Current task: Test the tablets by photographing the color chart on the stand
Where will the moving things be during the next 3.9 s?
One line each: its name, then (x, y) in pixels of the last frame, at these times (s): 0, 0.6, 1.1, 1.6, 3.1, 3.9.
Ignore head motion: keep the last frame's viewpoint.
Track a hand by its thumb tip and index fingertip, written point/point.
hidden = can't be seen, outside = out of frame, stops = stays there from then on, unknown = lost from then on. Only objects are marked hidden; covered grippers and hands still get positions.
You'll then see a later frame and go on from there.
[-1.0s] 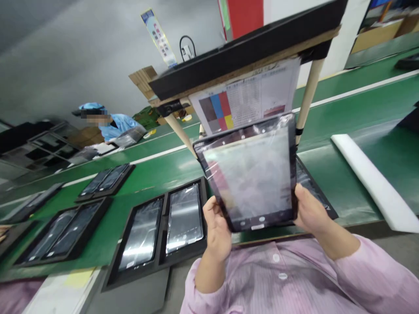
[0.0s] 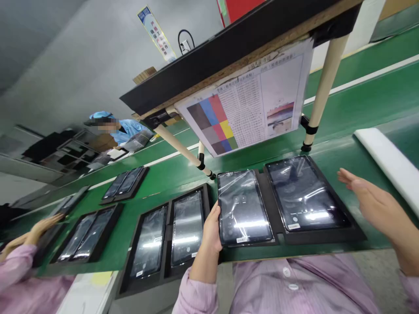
black tablet in plastic film: (305, 193) (319, 194) (274, 195) (260, 181) (279, 212) (300, 195)
left hand: (220, 203)/(223, 199) (310, 221)/(292, 195) (266, 263)/(224, 209) (265, 245)/(205, 221) (235, 217)/(237, 203) (248, 205)/(252, 196)
right hand: (344, 178)/(335, 172) (343, 176)/(331, 166) (353, 215)/(317, 182) unknown

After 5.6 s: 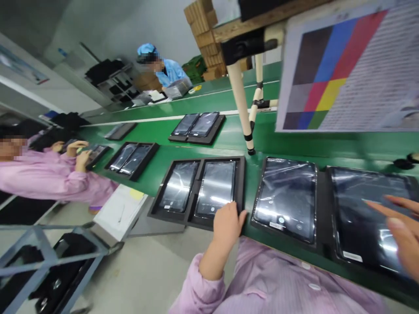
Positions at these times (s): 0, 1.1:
black foam tray with raised rim: (197, 189) (292, 219)
black tablet in plastic film: (179, 186) (246, 202)
black tablet in plastic film: (217, 188) (368, 240)
left hand: (240, 211)/(234, 210) (219, 221)/(218, 224)
right hand: (364, 217)/(345, 204) outside

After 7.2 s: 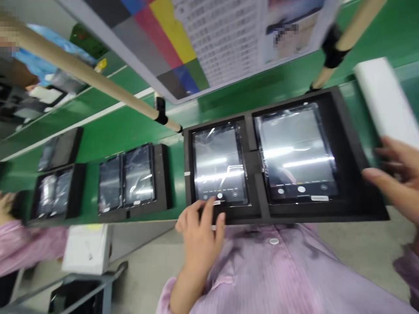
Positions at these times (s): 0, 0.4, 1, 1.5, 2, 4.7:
black foam tray with raised rim: (255, 163) (257, 164) (255, 174) stops
black tablet in plastic film: (219, 164) (220, 165) (222, 173) (212, 180) (236, 149) (222, 178)
black tablet in plastic film: (295, 154) (306, 161) (319, 199) (319, 199) (319, 199) (327, 178)
left hand: (218, 213)/(214, 197) (208, 211)/(194, 197) (190, 197)/(193, 184) (148, 246)/(166, 200) (232, 238)/(132, 219) (216, 226)/(228, 200)
right hand: (356, 170)/(371, 139) (331, 182)/(358, 142) (342, 169)/(364, 145) (259, 224)/(256, 170) (304, 219)/(247, 168) (368, 204)/(378, 127)

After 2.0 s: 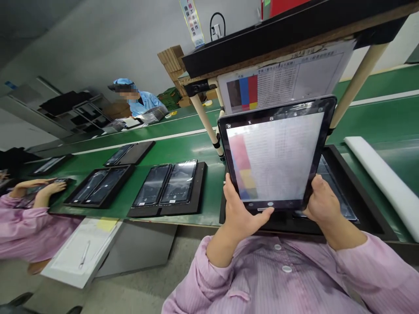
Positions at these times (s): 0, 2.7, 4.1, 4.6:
black tablet in plastic film: (275, 157) (249, 187) stops
black tablet in plastic film: (333, 188) (331, 188) (276, 151) (281, 174)
left hand: (270, 206)/(225, 174) (262, 195)/(265, 188) (279, 200)/(229, 176) (240, 182)/(236, 171)
right hand: (311, 170)/(281, 166) (344, 181)/(352, 160) (319, 156)/(279, 165) (348, 170)/(322, 136)

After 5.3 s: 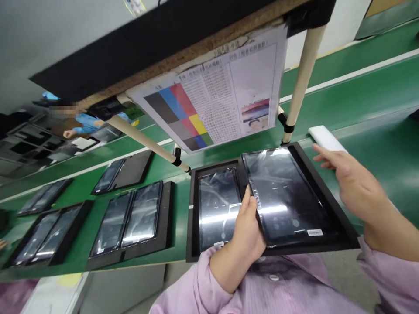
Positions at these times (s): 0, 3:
flat black foam tray: (132, 222) (159, 219)
black tablet in plastic film: (111, 224) (125, 229)
black tablet in plastic film: (143, 214) (167, 207)
left hand: (255, 194)/(251, 183) (90, 264)/(86, 267)
right hand: (336, 164)/(311, 146) (158, 219)/(170, 207)

